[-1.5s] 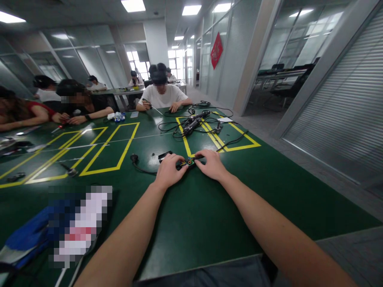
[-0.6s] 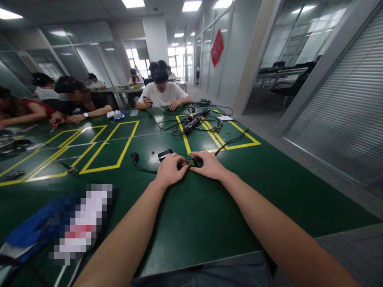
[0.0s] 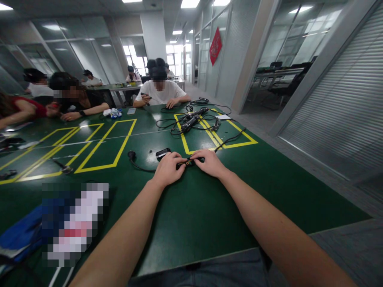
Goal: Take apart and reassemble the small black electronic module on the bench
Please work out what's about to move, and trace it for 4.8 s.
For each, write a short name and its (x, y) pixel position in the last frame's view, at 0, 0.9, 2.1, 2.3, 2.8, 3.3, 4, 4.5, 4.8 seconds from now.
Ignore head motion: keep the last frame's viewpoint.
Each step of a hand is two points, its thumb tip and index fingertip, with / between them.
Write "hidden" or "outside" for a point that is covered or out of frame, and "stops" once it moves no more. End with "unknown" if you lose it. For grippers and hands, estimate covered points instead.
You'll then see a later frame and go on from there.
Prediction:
black plastic cover with white label: (163, 153) (163, 153) (163, 153) (163, 153) (163, 153) (163, 153) (170, 155) (172, 151) (178, 152)
left hand: (185, 165)/(188, 162) (173, 159)/(176, 157) (178, 157)/(174, 165) (178, 157)/(174, 166) (171, 151)/(173, 157) (177, 157)/(177, 161) (173, 157)/(171, 154) (175, 152)/(175, 144) (184, 156)/(180, 147)
right hand: (194, 160)/(189, 160) (192, 159)/(188, 160) (190, 157)/(195, 160) (191, 157)/(195, 160) (195, 154)/(196, 158) (193, 155)/(193, 150) stops

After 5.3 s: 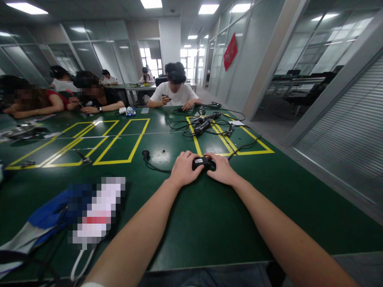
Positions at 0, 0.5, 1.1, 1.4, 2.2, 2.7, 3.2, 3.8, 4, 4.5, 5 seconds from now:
left hand: (202, 166)/(200, 159) (202, 169)/(200, 163) (202, 170)/(200, 163) (202, 170)/(199, 164) (198, 169)/(198, 163) (198, 170)/(198, 163) (197, 170)/(198, 163) (198, 170)/(198, 162) (196, 166)/(189, 160) (193, 161)/(188, 162) (192, 158)/(188, 164)
right hand: (208, 171)/(202, 157) (206, 171)/(200, 159) (206, 170)/(201, 162) (205, 170)/(200, 162) (200, 169)/(198, 161) (200, 169)/(198, 161) (200, 169)/(197, 161) (200, 169)/(198, 160) (202, 167)/(202, 159) (203, 162)/(210, 162) (202, 162)/(208, 164)

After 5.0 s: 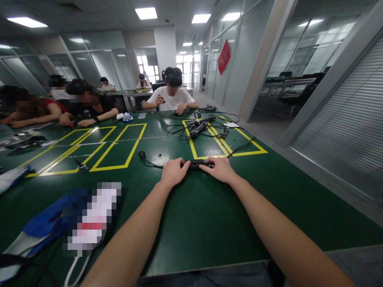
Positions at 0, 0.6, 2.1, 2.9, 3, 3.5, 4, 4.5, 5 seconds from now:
left hand: (189, 161)/(185, 167) (191, 167)/(185, 166) (183, 164)/(183, 163) (183, 165)/(182, 165) (183, 165)/(182, 165) (183, 164)/(185, 163) (183, 163)/(188, 162) stops
right hand: (198, 165)/(204, 166) (200, 167)/(206, 165) (203, 160)/(202, 159) (203, 162)/(200, 161) (203, 163)/(200, 161) (202, 162)/(197, 159) (203, 162)/(197, 161) (204, 164)/(198, 161) (204, 166)/(199, 164)

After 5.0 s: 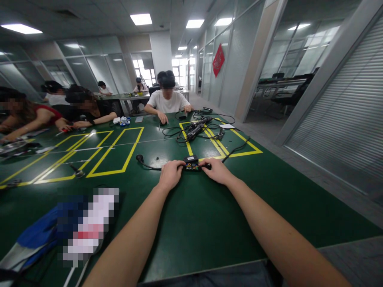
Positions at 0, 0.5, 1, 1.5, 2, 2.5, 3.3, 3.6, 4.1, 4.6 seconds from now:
black plastic cover with white label: (191, 159) (191, 159) (191, 159) (191, 159) (191, 159) (191, 160) (191, 162) (192, 166) (194, 170) (195, 169)
left hand: (181, 166)/(186, 164) (183, 165)/(188, 168) (184, 168)/(189, 169) (184, 168)/(187, 171) (183, 169)/(186, 172) (183, 166)/(187, 159) (189, 166)/(189, 160) (192, 170)/(192, 160) (194, 175)/(196, 167) (194, 176)/(196, 167)
right hand: (202, 168)/(197, 167) (203, 167)/(197, 166) (201, 168)/(200, 170) (197, 173)/(198, 174) (196, 171)/(198, 172) (196, 166)/(197, 153) (200, 164)/(196, 155) (206, 160)/(199, 157) (205, 161)/(199, 161) (195, 170)/(192, 166)

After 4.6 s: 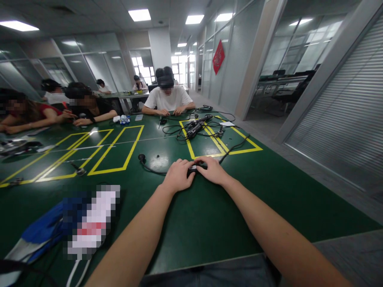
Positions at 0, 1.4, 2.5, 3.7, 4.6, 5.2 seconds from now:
right hand: (195, 167)/(192, 163) (196, 173)/(193, 165) stops

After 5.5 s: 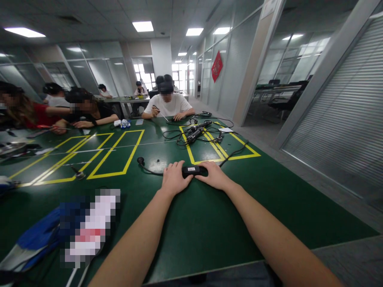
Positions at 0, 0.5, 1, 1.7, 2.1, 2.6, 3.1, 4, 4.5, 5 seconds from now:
black plastic cover with white label: (193, 170) (194, 166) (192, 165) (190, 159) stops
left hand: (191, 175)/(186, 163) (188, 168)/(182, 172) (185, 166)/(181, 173) (188, 170)/(182, 172) (188, 170)/(183, 171) (184, 167)/(184, 166) (187, 170)/(187, 171) stops
right hand: (195, 176)/(196, 168) (196, 169)/(201, 170) (196, 171)/(201, 169) (200, 169)/(204, 170) (202, 170)/(202, 158) (203, 171)/(199, 161) (207, 165)/(201, 163) (205, 165)/(197, 165) stops

